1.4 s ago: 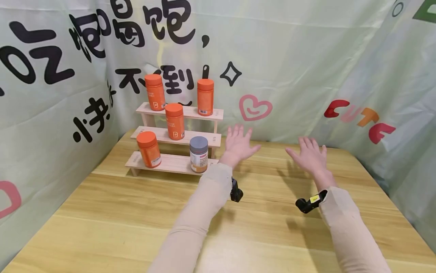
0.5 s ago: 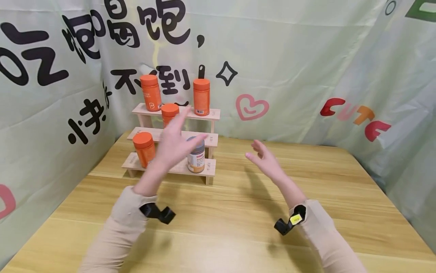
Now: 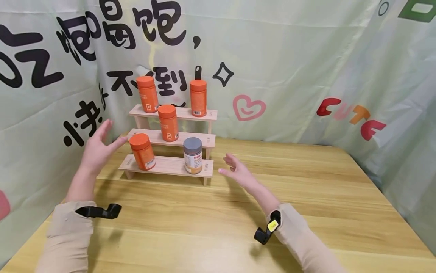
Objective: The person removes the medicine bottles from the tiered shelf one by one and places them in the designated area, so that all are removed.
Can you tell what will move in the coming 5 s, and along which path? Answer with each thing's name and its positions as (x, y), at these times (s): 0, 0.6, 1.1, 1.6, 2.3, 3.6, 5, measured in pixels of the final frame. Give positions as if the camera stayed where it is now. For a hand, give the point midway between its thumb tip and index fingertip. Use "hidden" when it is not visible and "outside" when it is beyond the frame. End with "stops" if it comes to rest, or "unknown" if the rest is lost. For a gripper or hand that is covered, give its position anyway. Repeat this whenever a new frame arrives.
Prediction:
three-tier wooden shelf: (171, 140) (170, 139) (170, 139) (170, 139) (173, 140) (205, 146) (216, 148)
orange bottle with barcode: (198, 98) (198, 98) (198, 98) (198, 98) (202, 99) (235, 103) (247, 106)
orange bottle with white logo: (148, 94) (148, 94) (148, 94) (148, 94) (151, 95) (183, 99) (193, 101)
orange bottle with white logo: (168, 123) (168, 123) (168, 123) (168, 123) (172, 124) (206, 128) (217, 132)
left hand: (120, 127) (130, 160) (133, 160) unknown
right hand: (226, 162) (213, 170) (213, 168) (212, 169) (216, 170) (250, 175) (275, 164)

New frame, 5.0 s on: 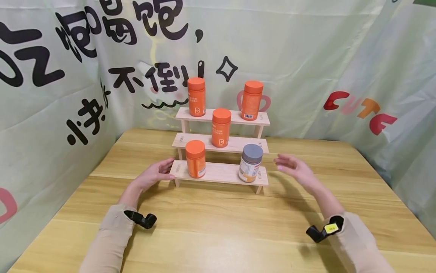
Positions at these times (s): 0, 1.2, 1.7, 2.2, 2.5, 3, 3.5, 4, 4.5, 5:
orange bottle with barcode: (251, 101) (251, 101) (251, 101) (253, 102) (260, 102) (282, 100) (295, 114) (297, 132) (295, 145) (292, 151)
right hand: (281, 160) (261, 93) (256, 98) (257, 101) (264, 101) (287, 98) (301, 112) (303, 131) (301, 145) (298, 149)

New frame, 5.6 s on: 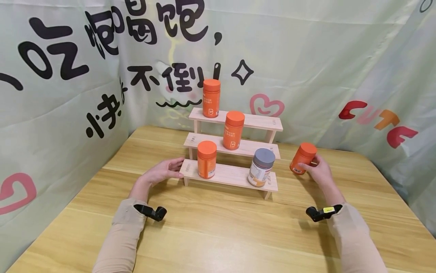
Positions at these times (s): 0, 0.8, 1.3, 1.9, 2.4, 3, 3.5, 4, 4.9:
orange bottle with white logo: (211, 99) (211, 99) (211, 99) (211, 99) (211, 99) (211, 99) (211, 98) (211, 99) (220, 96)
right hand: (308, 159) (325, 151) (327, 131) (297, 107) (270, 92) (230, 84) (218, 84) (215, 89) (224, 86)

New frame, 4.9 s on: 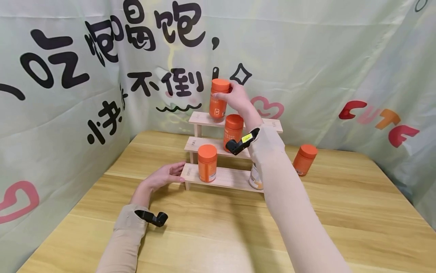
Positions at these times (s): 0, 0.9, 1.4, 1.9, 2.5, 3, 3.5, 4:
orange bottle with white logo: (219, 99) (270, 96) (300, 106) (330, 121) (346, 148) (338, 160) (333, 167) (333, 166)
right hand: (222, 89) (274, 87) (306, 97) (337, 114) (354, 141) (346, 156) (337, 161) (339, 161)

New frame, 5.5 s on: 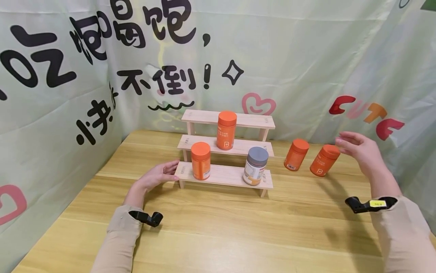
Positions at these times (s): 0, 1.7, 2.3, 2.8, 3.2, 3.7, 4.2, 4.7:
orange bottle with white logo: (226, 130) (226, 130) (226, 130) (227, 130) (226, 131) (227, 131) (236, 125) (261, 120)
right hand: (343, 137) (261, 112) (242, 116) (233, 119) (230, 120) (230, 123) (241, 116) (268, 109)

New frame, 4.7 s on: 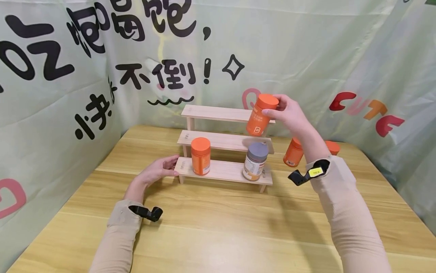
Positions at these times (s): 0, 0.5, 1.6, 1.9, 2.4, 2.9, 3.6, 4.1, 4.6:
orange bottle with white logo: (262, 115) (291, 118) (322, 141) (324, 150) (324, 159) (320, 166) (317, 169) stops
right hand: (269, 104) (300, 108) (334, 133) (336, 142) (336, 154) (331, 159) (328, 162) (328, 163) (335, 161)

